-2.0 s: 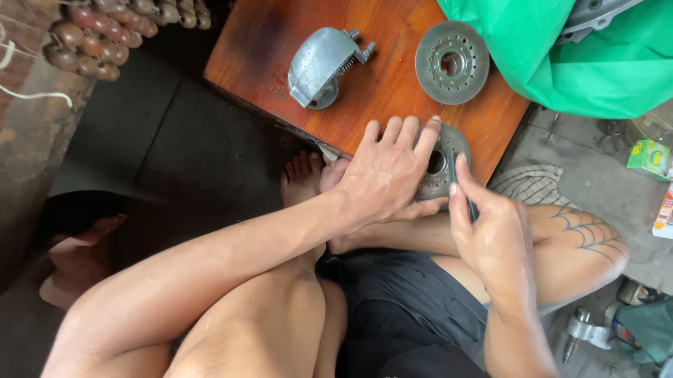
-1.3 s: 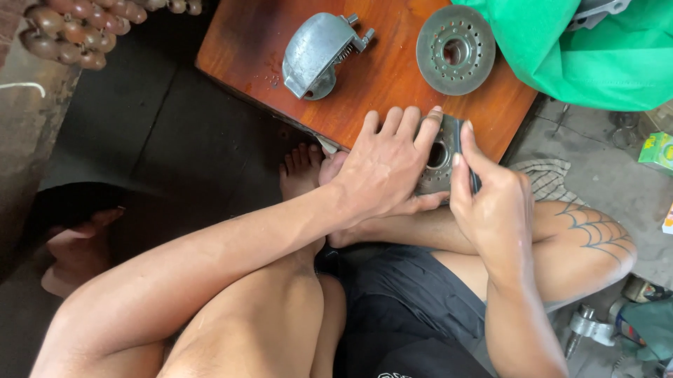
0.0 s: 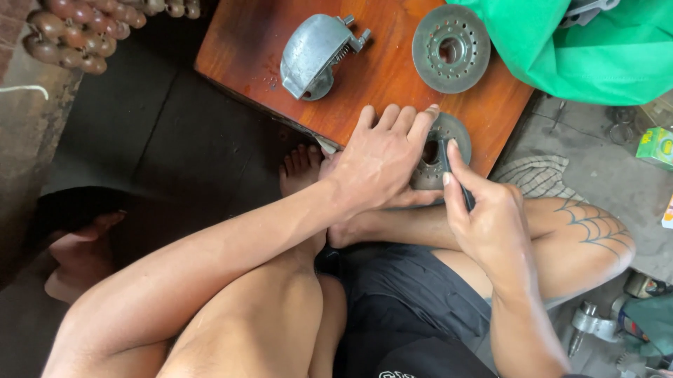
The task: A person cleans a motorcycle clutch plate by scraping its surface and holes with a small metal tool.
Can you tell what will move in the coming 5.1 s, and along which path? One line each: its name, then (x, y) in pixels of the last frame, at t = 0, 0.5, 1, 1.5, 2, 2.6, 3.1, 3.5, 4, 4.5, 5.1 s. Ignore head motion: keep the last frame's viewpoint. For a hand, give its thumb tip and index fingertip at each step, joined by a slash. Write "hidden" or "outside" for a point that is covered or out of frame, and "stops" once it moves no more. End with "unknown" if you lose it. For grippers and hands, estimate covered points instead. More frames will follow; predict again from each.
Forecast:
small black-handled wire brush: (467, 195) (465, 191) (469, 192) (470, 197) (486, 194) (481, 209) (480, 219) (497, 213) (497, 214) (492, 214) (472, 232)
left hand: (432, 196)/(430, 109) (429, 192)/(427, 109) (430, 191)/(430, 107) (436, 194)/(427, 102) (437, 194)/(429, 102) (438, 196)/(431, 103) (439, 194)/(430, 106) (438, 196)/(432, 107) (437, 200)/(429, 108) (437, 198)/(427, 105) (395, 179)/(425, 105)
right hand: (454, 183)/(449, 146) (451, 176)/(445, 140) (454, 180)/(450, 141) (453, 182)/(452, 149) (471, 178)/(475, 146) (459, 195)/(457, 163) (458, 206)/(453, 174) (472, 203)/(464, 172) (474, 201)/(466, 167) (470, 201)/(467, 170) (450, 218)/(444, 183)

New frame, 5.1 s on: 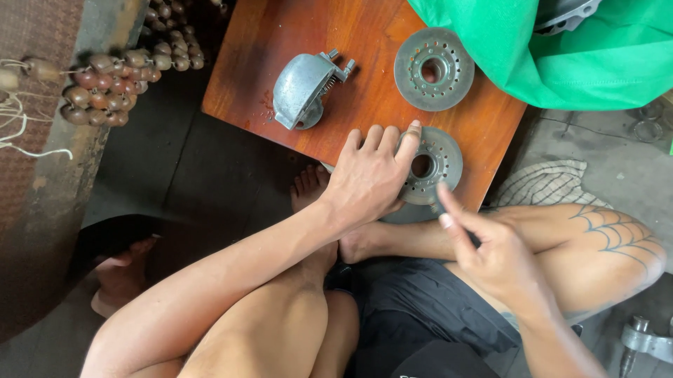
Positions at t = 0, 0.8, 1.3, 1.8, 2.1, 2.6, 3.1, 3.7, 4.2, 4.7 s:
round perforated metal clutch plate: (424, 166) (425, 169) (421, 168) (424, 164) (426, 165) (427, 166) (427, 165) (430, 160) (434, 156) (437, 154)
small black-handled wire brush: (473, 238) (492, 206) (484, 219) (487, 219) (483, 236) (468, 240) (479, 231) (468, 233) stops
left hand: (395, 191)/(411, 119) (390, 191)/(398, 134) (400, 199)/(428, 114) (393, 170)/(430, 114) (392, 177)/(431, 115) (389, 182)/(434, 120) (388, 176)/(431, 118) (393, 184)/(429, 114) (402, 178)/(424, 111) (405, 176)/(426, 108)
right hand: (449, 226)/(440, 192) (475, 193)/(480, 160) (464, 213)/(465, 180) (472, 204)/(473, 173) (460, 223)/(462, 186) (445, 226)/(442, 193) (453, 215)/(450, 181) (443, 217)/(442, 183) (439, 215)/(437, 180) (444, 216)/(441, 183)

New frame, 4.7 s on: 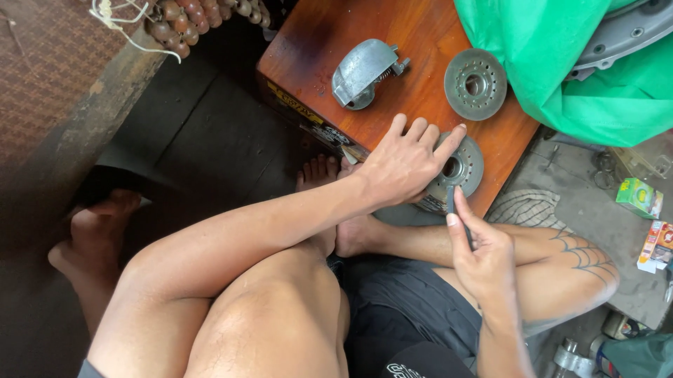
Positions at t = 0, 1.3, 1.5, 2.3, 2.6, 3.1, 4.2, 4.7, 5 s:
small black-handled wire brush: (468, 235) (488, 221) (487, 222) (481, 222) (480, 223) (461, 223) (461, 220) (502, 211) (501, 220)
left hand: (414, 182)/(457, 123) (421, 166)/(455, 118) (414, 174)/(456, 118) (413, 175)/(455, 116) (414, 177)/(456, 117) (415, 178)/(456, 115) (414, 176)/(458, 112) (423, 162)/(456, 112) (416, 162)/(451, 111)
right hand: (450, 221)/(455, 190) (472, 213)/(478, 185) (468, 212)/(475, 183) (465, 208)/(471, 177) (463, 208)/(470, 179) (443, 209)/(444, 180) (443, 209)/(446, 178) (489, 201)/(494, 174) (486, 210)/(494, 184)

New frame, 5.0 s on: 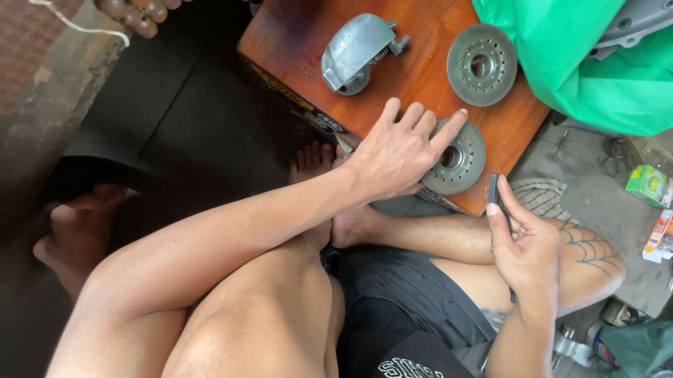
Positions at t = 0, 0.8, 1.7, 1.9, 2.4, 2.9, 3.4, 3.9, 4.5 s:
small black-handled wire brush: (508, 224) (501, 220) (479, 237) (481, 236) (486, 237) (488, 227) (489, 224) (493, 222) (471, 240)
left hand: (418, 160)/(458, 105) (421, 176)/(464, 101) (419, 171)/(471, 109) (418, 170)/(469, 108) (414, 176)/(468, 105) (413, 175)/(461, 105) (406, 174)/(462, 104) (412, 162)/(465, 103) (402, 173)/(464, 111)
right hand: (493, 212)/(501, 184) (484, 212)/(489, 177) (456, 219)/(463, 187) (461, 219)/(466, 185) (464, 223)/(466, 190) (469, 215)/(471, 183) (463, 210)/(463, 178) (470, 205)/(474, 172) (452, 225)/(451, 193)

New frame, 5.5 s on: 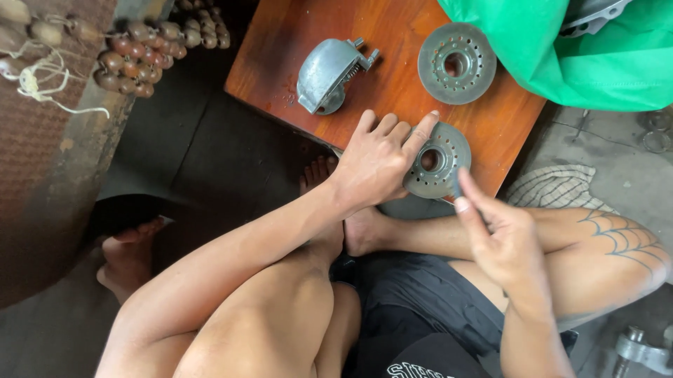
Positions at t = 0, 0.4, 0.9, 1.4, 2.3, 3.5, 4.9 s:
round perforated metal clutch plate: (433, 160) (436, 157) (438, 155) (437, 154) (432, 155) (425, 171) (421, 179)
small black-handled wire brush: (485, 222) (481, 212) (462, 218) (448, 221) (471, 218) (484, 229) (495, 209)
left hand: (398, 179)/(433, 108) (400, 181)/(432, 101) (404, 179)/(430, 102) (402, 180)/(427, 101) (394, 172)/(420, 101) (392, 195)/(433, 123) (407, 174)/(435, 137)
right hand: (460, 207)/(459, 173) (462, 201)/(461, 166) (439, 201)/(440, 167) (429, 208)/(428, 173) (445, 199)/(446, 166) (454, 222)/(446, 188) (481, 216)/(435, 194)

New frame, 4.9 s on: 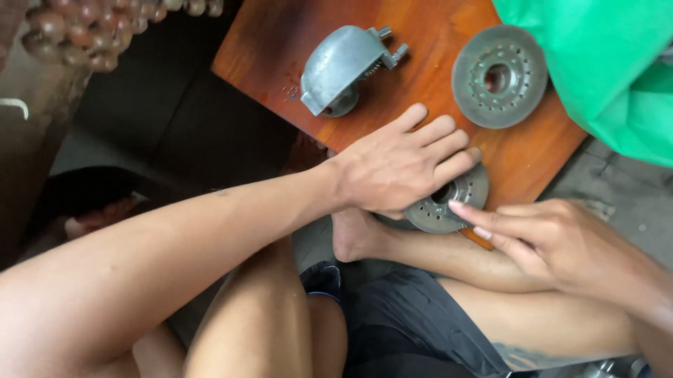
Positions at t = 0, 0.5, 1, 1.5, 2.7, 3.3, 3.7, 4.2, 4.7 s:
small black-handled wire brush: (520, 242) (558, 229) (522, 253) (515, 253) (522, 245) (535, 235) (538, 234) (511, 246) (537, 249)
left hand: (429, 182)/(472, 148) (440, 182)/(476, 136) (431, 185)/(472, 134) (424, 172)/(466, 128) (443, 230)/(458, 130) (451, 233)/(460, 126) (449, 232)/(459, 128) (447, 231)/(459, 128) (416, 207)/(429, 144)
right hand: (502, 245)/(455, 211) (523, 212)/(499, 181) (491, 249)/(457, 213) (492, 245)/(459, 205) (486, 230)/(467, 197) (500, 215)/(483, 182) (485, 228)/(466, 193) (484, 230)/(466, 197) (545, 236)/(524, 195)

